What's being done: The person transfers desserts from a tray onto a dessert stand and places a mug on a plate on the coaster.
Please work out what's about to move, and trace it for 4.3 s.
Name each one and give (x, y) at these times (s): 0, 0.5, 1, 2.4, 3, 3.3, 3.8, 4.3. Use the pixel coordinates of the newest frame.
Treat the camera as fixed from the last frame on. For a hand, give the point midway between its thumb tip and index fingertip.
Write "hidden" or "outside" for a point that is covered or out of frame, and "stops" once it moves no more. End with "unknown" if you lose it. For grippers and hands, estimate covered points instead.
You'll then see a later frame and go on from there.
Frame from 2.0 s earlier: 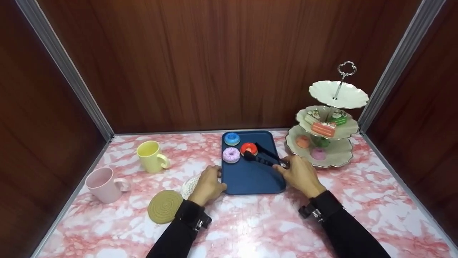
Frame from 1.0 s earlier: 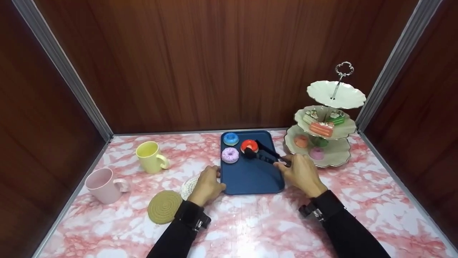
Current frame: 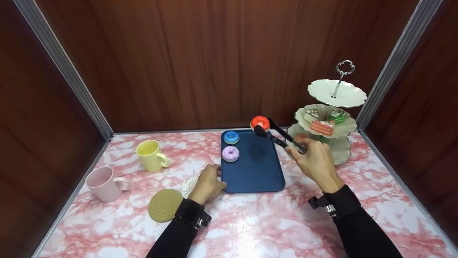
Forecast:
black tongs: (280, 136) (291, 122) (299, 115) (329, 101) (337, 98) (339, 98) stops
red frosted donut: (260, 123) (270, 106) (279, 98) (309, 81) (319, 80) (321, 82) (322, 83) (324, 88)
right hand: (295, 144) (307, 131) (315, 124) (340, 109) (348, 106) (350, 105) stops

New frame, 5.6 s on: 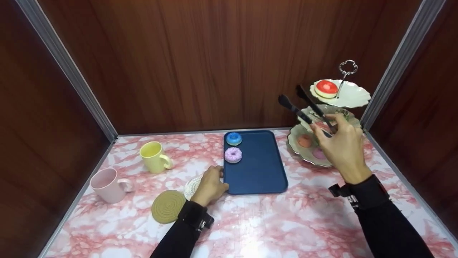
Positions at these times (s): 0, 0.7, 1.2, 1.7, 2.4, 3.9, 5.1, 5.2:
black tongs: (308, 111) (282, 131) (272, 144) (260, 153) (254, 160) (254, 160) (266, 152) (268, 151)
purple sprinkled donut: (233, 155) (233, 155) (233, 155) (233, 155) (233, 155) (234, 153) (244, 142) (246, 140)
right hand: (323, 120) (297, 139) (286, 150) (275, 157) (269, 162) (269, 169) (283, 162) (284, 161)

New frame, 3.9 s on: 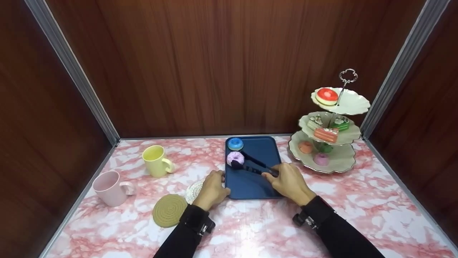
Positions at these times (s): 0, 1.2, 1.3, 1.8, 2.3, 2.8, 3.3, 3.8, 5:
black tongs: (255, 165) (268, 158) (270, 156) (279, 151) (289, 146) (300, 141) (318, 133) (333, 127) (364, 119)
purple sprinkled donut: (235, 158) (246, 147) (248, 145) (256, 139) (265, 131) (274, 125) (292, 113) (308, 105) (345, 95)
right hand: (270, 174) (284, 167) (286, 166) (294, 162) (304, 156) (313, 154) (331, 146) (345, 142) (376, 133)

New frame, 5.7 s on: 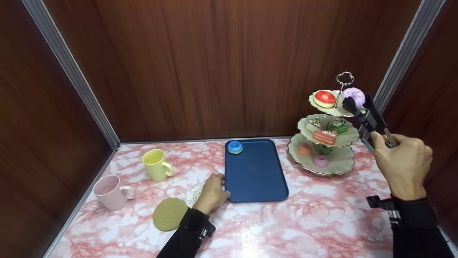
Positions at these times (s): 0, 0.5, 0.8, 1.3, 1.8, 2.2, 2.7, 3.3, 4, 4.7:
black tongs: (369, 119) (368, 113) (365, 109) (365, 108) (366, 109) (366, 111) (362, 114) (344, 119) (314, 129) (294, 136)
right hand: (382, 132) (381, 125) (377, 121) (377, 119) (381, 118) (381, 121) (373, 127) (354, 133) (327, 140) (307, 148)

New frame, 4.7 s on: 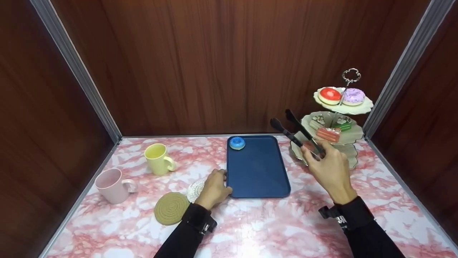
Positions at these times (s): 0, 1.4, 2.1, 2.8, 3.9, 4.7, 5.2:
black tongs: (298, 133) (266, 147) (257, 149) (252, 149) (250, 149) (252, 149) (259, 148)
right hand: (310, 145) (280, 152) (271, 153) (265, 154) (263, 159) (265, 158) (273, 157)

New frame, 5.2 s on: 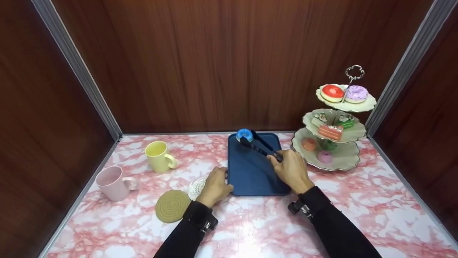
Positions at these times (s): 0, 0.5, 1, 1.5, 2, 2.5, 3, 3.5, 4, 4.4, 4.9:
black tongs: (260, 145) (268, 144) (276, 141) (284, 138) (293, 133) (304, 130) (320, 127) (335, 121) (353, 117) (361, 118) (368, 119)
blue frosted donut: (244, 135) (249, 132) (256, 128) (262, 123) (271, 116) (280, 111) (296, 105) (311, 98) (332, 92) (343, 93) (350, 94)
right hand: (275, 155) (283, 155) (291, 153) (299, 151) (307, 144) (318, 145) (332, 142) (347, 137) (364, 132) (372, 133) (380, 132)

